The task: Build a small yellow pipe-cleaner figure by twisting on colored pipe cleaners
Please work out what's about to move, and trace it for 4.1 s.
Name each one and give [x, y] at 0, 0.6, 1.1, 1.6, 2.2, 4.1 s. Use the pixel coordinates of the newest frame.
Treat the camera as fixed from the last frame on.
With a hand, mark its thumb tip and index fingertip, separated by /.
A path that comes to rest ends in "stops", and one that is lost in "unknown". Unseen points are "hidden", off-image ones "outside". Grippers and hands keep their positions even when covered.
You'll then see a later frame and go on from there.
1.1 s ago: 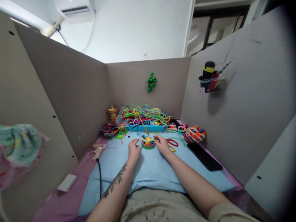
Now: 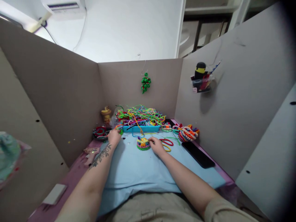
short dark purple pipe cleaner: [126, 128] [145, 136] [130, 138] [126, 141] [127, 138] [129, 127]
left hand: [119, 135]/[121, 133] [144, 153]/[149, 148] [140, 146]/[140, 144] [139, 146]/[138, 144] [137, 144]/[137, 143] [124, 105]/[124, 107]
right hand: [152, 142]/[148, 141] [146, 142]/[144, 142] [142, 150]/[139, 149] [143, 148]/[139, 147] [140, 150]/[137, 149] [151, 116]/[150, 115]

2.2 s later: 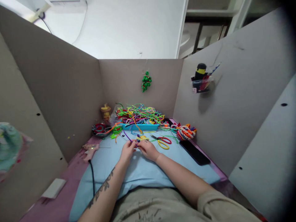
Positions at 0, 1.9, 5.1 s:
short dark purple pipe cleaner: [127, 136] [128, 125] [128, 125]
left hand: [136, 141]/[136, 141] [125, 103]/[124, 105] [132, 106]/[132, 108]
right hand: [140, 147]/[137, 147] [151, 114]/[150, 113] unknown

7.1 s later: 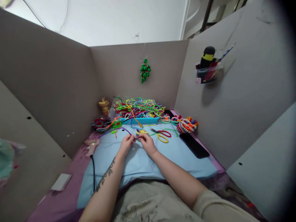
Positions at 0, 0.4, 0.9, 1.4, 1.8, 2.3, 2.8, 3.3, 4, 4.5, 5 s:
long purple pipe cleaner: [127, 130] [127, 128] [136, 125] [146, 126] [152, 128] [151, 124] [150, 124] [153, 129] [143, 128] [143, 133] [149, 139]
left hand: [134, 136]/[135, 138] [132, 135]/[133, 134] [139, 141]/[140, 135] [138, 141]/[139, 137] [137, 140]/[138, 137] [137, 140]/[138, 137] [138, 140]/[139, 138] [136, 141]/[137, 142] [138, 142]/[138, 138] [140, 144]/[141, 145] [135, 138]/[135, 141]
right hand: [140, 138]/[138, 137] [136, 143]/[135, 144] [139, 139]/[138, 141] [139, 138]/[139, 140] [140, 137]/[140, 136] [140, 137]/[140, 137] [140, 137]/[140, 137] [141, 137]/[140, 137] [139, 139]/[139, 140] stops

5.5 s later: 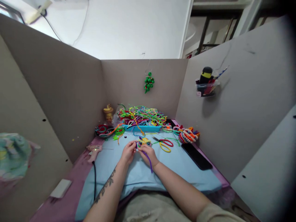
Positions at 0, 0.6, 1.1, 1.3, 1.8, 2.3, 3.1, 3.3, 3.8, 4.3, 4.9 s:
long purple pipe cleaner: [147, 156] [155, 151] [147, 133] [153, 145] [158, 141] [149, 145] [159, 152] [159, 151] [161, 149] [161, 149] [157, 145]
left hand: [137, 143]/[137, 142] [139, 145]/[139, 144] [142, 148]/[141, 146] [142, 148]/[142, 147] [145, 145]/[146, 145] [144, 147]/[146, 146] [143, 146]/[145, 146] [142, 145]/[144, 145] [141, 144]/[142, 146] [143, 146]/[145, 146] [143, 147]/[145, 148]
right hand: [139, 151]/[136, 149] [144, 147]/[143, 146] [145, 146]/[143, 145] [145, 146]/[143, 146] [148, 143]/[146, 144] stops

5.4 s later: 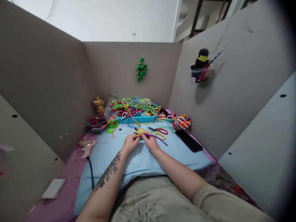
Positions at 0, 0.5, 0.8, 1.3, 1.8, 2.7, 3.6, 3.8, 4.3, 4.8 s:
long purple pipe cleaner: [155, 136] [153, 140] [153, 136] [132, 132] [132, 127] [130, 124] [133, 122] [131, 122] [127, 123] [131, 126]
left hand: [140, 137]/[141, 139] [138, 135]/[139, 135] [138, 135]/[139, 135] [140, 135]/[139, 135] [139, 135]/[139, 134] [138, 134]/[138, 136] [139, 134]/[136, 138] [138, 134]/[135, 138] [137, 133]/[134, 137] [139, 134]/[138, 138]

